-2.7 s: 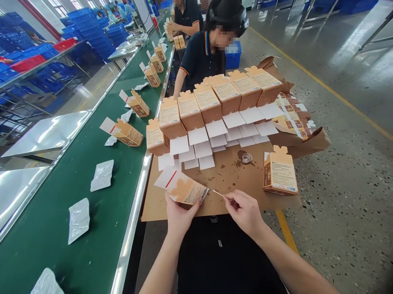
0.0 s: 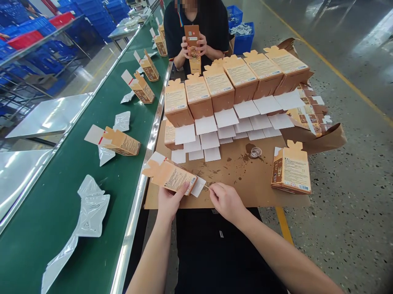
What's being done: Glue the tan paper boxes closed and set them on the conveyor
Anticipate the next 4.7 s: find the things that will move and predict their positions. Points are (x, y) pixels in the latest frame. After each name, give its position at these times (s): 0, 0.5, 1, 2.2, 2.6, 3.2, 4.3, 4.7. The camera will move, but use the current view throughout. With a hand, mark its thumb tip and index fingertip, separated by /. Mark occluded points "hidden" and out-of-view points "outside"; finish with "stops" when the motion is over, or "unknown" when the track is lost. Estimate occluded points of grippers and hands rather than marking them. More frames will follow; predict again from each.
cotton swab: (207, 187) (228, 192) (228, 193) (259, 182) (258, 152) (240, 176) (230, 188) (231, 191)
tan paper box: (175, 178) (139, 181) (108, 184) (142, 81) stops
tan paper box: hidden hidden (153, 143) (154, 178) (160, 178) (161, 188) (187, 182) hidden
right hand: (212, 189)/(211, 199) (236, 195)/(231, 203) (235, 195)/(232, 202) (271, 188)/(264, 192) (266, 153)/(266, 162) (249, 178)/(244, 184) (239, 191)/(234, 198) (242, 193)/(236, 201)

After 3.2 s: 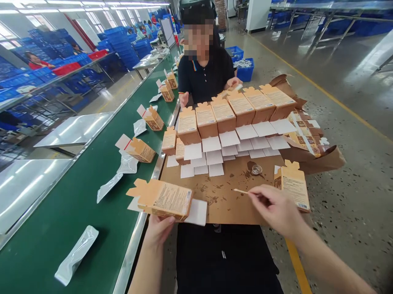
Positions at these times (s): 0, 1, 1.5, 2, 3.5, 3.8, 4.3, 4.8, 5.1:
cotton swab: (241, 192) (233, 203) (233, 206) (230, 205) (257, 169) (232, 191) (219, 202) (230, 212) (230, 214)
tan paper box: (166, 200) (191, 196) hidden hidden (149, 130) stops
tan paper box: (170, 140) (170, 140) (170, 140) hidden (179, 192) (182, 188) (187, 194) (178, 193) (132, 187)
left hand: (170, 213)/(167, 195) (193, 206)/(190, 191) unknown
right hand: (250, 193)/(245, 200) (241, 207)/(236, 214) (243, 209)/(238, 217) (241, 208)/(237, 217) (263, 169)/(263, 178) (242, 192)/(236, 197) (226, 205)/(222, 213) (240, 216)/(235, 224) (239, 218)/(235, 227)

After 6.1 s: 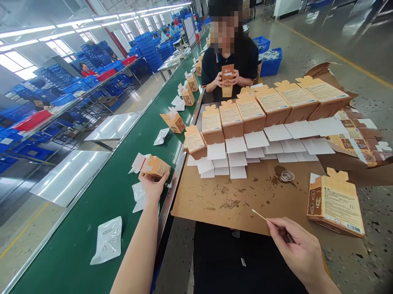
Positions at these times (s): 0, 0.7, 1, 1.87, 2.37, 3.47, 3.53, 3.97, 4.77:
cotton swab: (260, 216) (301, 185) (287, 174) (232, 205) (251, 215) (248, 219) (256, 219) (267, 219) (289, 176)
tan paper box: (155, 168) (189, 104) stops
tan paper box: (195, 142) (190, 149) (190, 189) (206, 187) (222, 198) (174, 145) (170, 141) stops
tan paper box: hidden hidden hidden hidden hidden hidden hidden (188, 124) (174, 180)
left hand: (168, 173)/(146, 169) (190, 157)/(186, 152) (191, 197)/(186, 184) (214, 195)/(200, 184) (223, 206)/(205, 194) unknown
right hand: (271, 224)/(267, 229) (313, 191)/(305, 198) (293, 175)/(290, 182) (237, 207)/(233, 214) (261, 218)/(255, 226) (261, 222)/(258, 231) (267, 222)/(264, 230) (277, 225)/(274, 231) (295, 174)/(290, 182)

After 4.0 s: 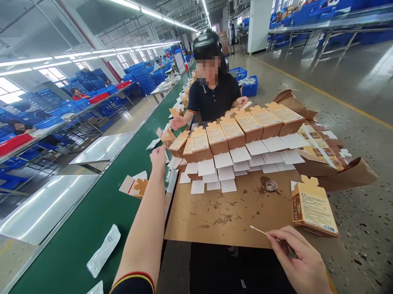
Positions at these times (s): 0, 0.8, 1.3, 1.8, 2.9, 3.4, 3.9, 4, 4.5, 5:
cotton swab: (259, 230) (274, 185) (276, 184) (273, 185) (225, 225) (234, 233) (232, 233) (239, 231) (254, 225) (273, 186)
tan paper box: (179, 143) (167, 199) (128, 165) (134, 188) hidden (184, 211) (138, 213) (138, 209) (173, 149) (173, 149)
left hand: (166, 143)/(163, 146) (173, 207)/(166, 191) (142, 167)/(136, 162) (148, 194)/(140, 177) unknown
right hand: (268, 234)/(266, 242) (278, 183)/(276, 191) (281, 181)/(280, 190) (279, 181)/(277, 189) (233, 227)/(230, 237) (244, 233)/(243, 247) (241, 233)/(239, 246) (250, 233)/(250, 246) (265, 228)/(264, 240) (281, 185)/(280, 194)

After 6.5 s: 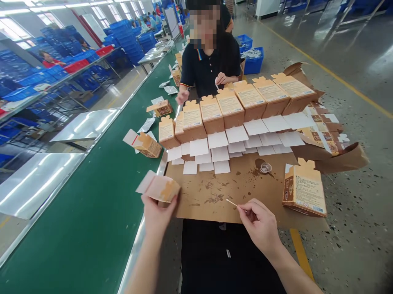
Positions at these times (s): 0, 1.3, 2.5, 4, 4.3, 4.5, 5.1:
cotton swab: (232, 203) (267, 168) (229, 201) (261, 192) (272, 173) (268, 169) (213, 198)
tan paper box: (163, 189) (140, 122) stops
tan paper box: (167, 132) (152, 163) (188, 195) (121, 172) stops
tan paper box: hidden (173, 138) (173, 138) (173, 138) (161, 139) (148, 169) (179, 184)
left hand: (176, 195)/(153, 196) (153, 169)/(156, 162) (200, 203)/(183, 195) (164, 142)/(164, 144) (164, 143)/(163, 145) (156, 172)/(151, 169) (188, 193)/(175, 182)
right hand: (240, 205)/(239, 217) (273, 167)/(274, 177) (237, 205)/(235, 215) (268, 197)/(269, 207) (282, 176)/(283, 188) (269, 168)/(276, 177) (222, 201)/(219, 209)

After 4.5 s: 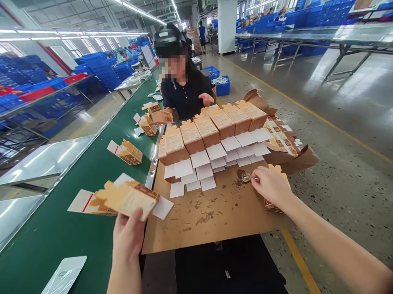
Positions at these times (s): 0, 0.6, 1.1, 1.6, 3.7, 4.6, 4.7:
cotton swab: (249, 178) (205, 217) (211, 215) (216, 225) (259, 180) (202, 225) (202, 223)
tan paper box: (132, 200) (168, 209) (175, 216) (169, 214) (125, 177) stops
tan paper box: hidden (157, 143) (157, 143) (157, 143) (131, 160) (170, 206) (172, 208)
left hand: (141, 201)/(134, 198) (178, 217)/(163, 208) (189, 224)/(174, 216) (183, 220)/(165, 215) (125, 166)/(133, 160) (180, 215)/(168, 208) (181, 216)/(168, 208)
right hand: (250, 176)/(257, 184) (214, 218)/(212, 228) (218, 216)/(217, 225) (225, 224)/(225, 237) (268, 182)/(268, 191) (206, 224)/(205, 234) (207, 222)/(206, 232)

